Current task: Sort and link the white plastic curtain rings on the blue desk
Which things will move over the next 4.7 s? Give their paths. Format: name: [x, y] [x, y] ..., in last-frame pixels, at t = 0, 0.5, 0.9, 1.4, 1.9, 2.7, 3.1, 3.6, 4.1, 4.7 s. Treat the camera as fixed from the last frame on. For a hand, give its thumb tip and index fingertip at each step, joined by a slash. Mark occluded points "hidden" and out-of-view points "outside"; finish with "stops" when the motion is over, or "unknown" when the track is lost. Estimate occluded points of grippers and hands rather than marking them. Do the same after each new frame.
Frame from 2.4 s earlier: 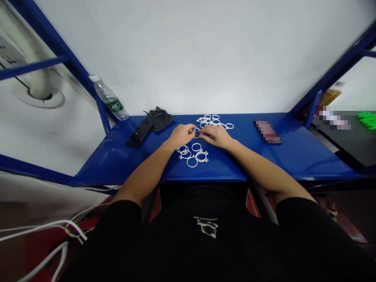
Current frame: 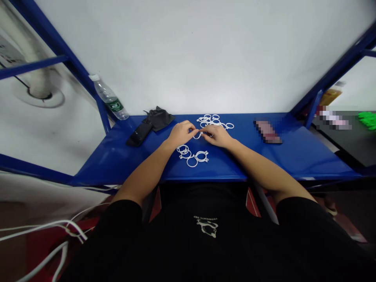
white plastic curtain ring: [197, 135] [199, 136] [210, 125] hidden hidden hidden hidden hidden hidden hidden
white plastic curtain ring: [183, 149] [183, 149] [183, 149] [190, 143] [196, 133] [198, 134] [199, 137] [214, 119] hidden hidden
white plastic curtain ring: [182, 148] [182, 148] [182, 148] [192, 145] [193, 146] [193, 146] [193, 146] [193, 145] [197, 136] [197, 139]
left hand: [196, 130]/[195, 132] [201, 135]/[197, 133] [189, 146]/[188, 138] [190, 143]/[188, 143] [197, 131]/[197, 130] [199, 133]/[199, 133] [199, 134]/[199, 135] [196, 140]/[198, 137] [196, 133]/[197, 134] [200, 136]/[199, 138]
right hand: [201, 134]/[198, 133] [203, 135]/[199, 137] [212, 123]/[209, 120] [205, 131]/[201, 128] [199, 138]/[197, 136] [201, 136]/[198, 132] [200, 139]/[197, 134] [213, 123]/[214, 119] [202, 134]/[199, 131] [202, 136]/[202, 137]

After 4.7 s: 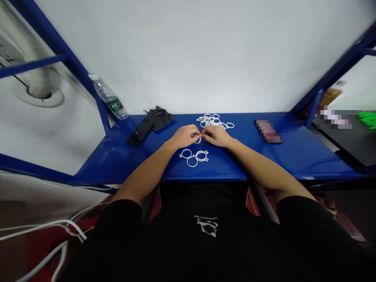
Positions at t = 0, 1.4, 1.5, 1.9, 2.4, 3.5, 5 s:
white plastic curtain ring: [197, 139] [209, 125] [209, 124] hidden hidden hidden hidden
white plastic curtain ring: [201, 157] [201, 144] [199, 139] [199, 135] [199, 138] [198, 134] hidden
white plastic curtain ring: [201, 154] [201, 154] [201, 154] [201, 154] [201, 154] [201, 154] [198, 135]
left hand: [200, 136]/[199, 137] [203, 140]/[202, 143] [201, 136]/[201, 139] [198, 133]/[201, 134] [201, 133]/[202, 137] [201, 133]/[202, 127] [202, 132]/[199, 132]
right hand: [202, 136]/[202, 137] [211, 123]/[210, 124] [210, 123]/[209, 124] [201, 132]/[199, 132] [203, 134]/[201, 134] [205, 134]/[203, 135] [202, 134]/[200, 134]

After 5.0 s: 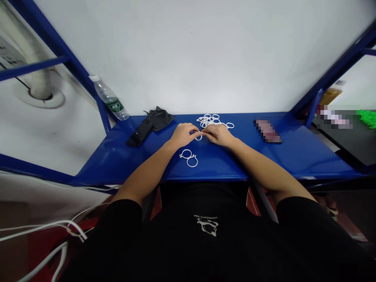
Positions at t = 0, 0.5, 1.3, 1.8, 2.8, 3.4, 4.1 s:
white plastic curtain ring: [198, 136] [204, 125] hidden hidden hidden hidden hidden
white plastic curtain ring: [186, 154] [186, 154] [193, 138] [196, 135] [211, 123] hidden hidden
white plastic curtain ring: [192, 161] [192, 161] [192, 161] [192, 161] [192, 161] [195, 143] [199, 139]
left hand: [201, 133]/[199, 132] [194, 146]/[191, 139] [190, 135]/[192, 136] [194, 136]/[194, 137] [196, 147]/[194, 140] [195, 139]/[198, 139] [198, 135]/[199, 133]
right hand: [202, 134]/[200, 134] [208, 125]/[206, 124] [197, 144]/[195, 138] [199, 138]/[198, 138] [212, 123]/[210, 119] [208, 127]/[206, 127] [201, 134]/[200, 135]

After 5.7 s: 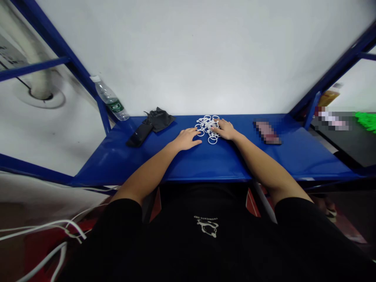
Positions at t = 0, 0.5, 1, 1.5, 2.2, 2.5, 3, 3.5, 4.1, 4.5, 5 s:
white plastic curtain ring: [212, 139] [209, 142] [210, 142] [205, 141] [202, 142] [202, 142] [201, 142] [200, 141] [201, 148] [201, 153] [201, 146]
white plastic curtain ring: hidden [216, 130] [217, 127] [214, 127] [205, 134] [205, 135] [202, 139] [192, 142] [190, 146] [188, 147] [185, 150]
left hand: [201, 141]/[201, 133] [200, 141]/[201, 133] [207, 149]/[207, 146] [206, 144]/[207, 139] [200, 134]/[203, 131] [200, 135]/[204, 135] [196, 136]/[201, 138] [193, 136]/[196, 139] [197, 142]/[196, 141] [193, 142]/[196, 142] [195, 136]/[194, 142]
right hand: [209, 128]/[211, 120] [208, 126]/[206, 121] [212, 121]/[208, 121] [212, 124]/[208, 125] [201, 136]/[200, 138] [201, 136]/[201, 138] [196, 144]/[202, 143] [199, 144]/[201, 143] [198, 147]/[198, 140] [200, 142]/[199, 142] [198, 143]/[199, 143]

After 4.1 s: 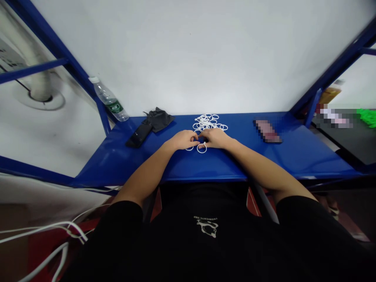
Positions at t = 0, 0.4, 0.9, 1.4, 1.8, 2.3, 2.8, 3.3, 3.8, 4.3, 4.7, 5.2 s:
white plastic curtain ring: [201, 148] [201, 153] [201, 146] [200, 139] [201, 135] [196, 144] [194, 145] [189, 148] stops
white plastic curtain ring: [189, 146] [188, 147] [180, 153] stops
white plastic curtain ring: hidden hidden hidden hidden hidden [215, 141] [215, 139] [204, 136] [202, 137] [202, 136] [190, 146] [188, 147]
left hand: [197, 142]/[196, 141] [193, 141]/[196, 142] [195, 135]/[194, 142] [196, 136]/[196, 140] [200, 139]/[198, 142] [198, 141]/[193, 145] [199, 146]/[200, 142] [201, 139]/[200, 140] [199, 137]/[196, 141] [200, 137]/[198, 141] [199, 143]/[188, 142] [200, 140]/[195, 142]
right hand: [198, 146]/[198, 139] [200, 142]/[199, 142] [198, 143]/[200, 142] [203, 135]/[199, 135] [204, 137]/[203, 139] [212, 130]/[208, 130] [214, 140]/[213, 139] [206, 132]/[206, 133] [205, 136]/[201, 136] [208, 134]/[203, 134] [219, 129]/[213, 127] [219, 135]/[215, 134]

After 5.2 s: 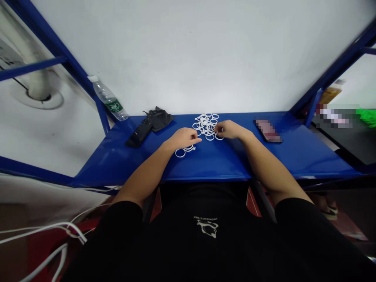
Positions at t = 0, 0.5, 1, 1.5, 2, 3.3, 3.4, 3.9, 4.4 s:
white plastic curtain ring: [219, 136] [202, 132] [202, 134] [198, 133] [192, 143] stops
white plastic curtain ring: hidden hidden hidden hidden [218, 132] [202, 136] [201, 135] [204, 136] [204, 130]
left hand: [200, 140]/[195, 141] [200, 135]/[197, 140] [199, 135]/[195, 140] [200, 138]/[193, 142] [201, 140]/[194, 143] [197, 133]/[201, 134] [196, 132]/[200, 132] [191, 130]/[194, 132] [190, 132]/[194, 136]
right hand: [219, 135]/[215, 133] [205, 133]/[199, 131] [206, 133]/[200, 134] [213, 128]/[205, 122] [217, 130]/[212, 128] [203, 133]/[201, 135] [204, 133]/[201, 134] [203, 140]/[200, 134] [208, 133]/[203, 131]

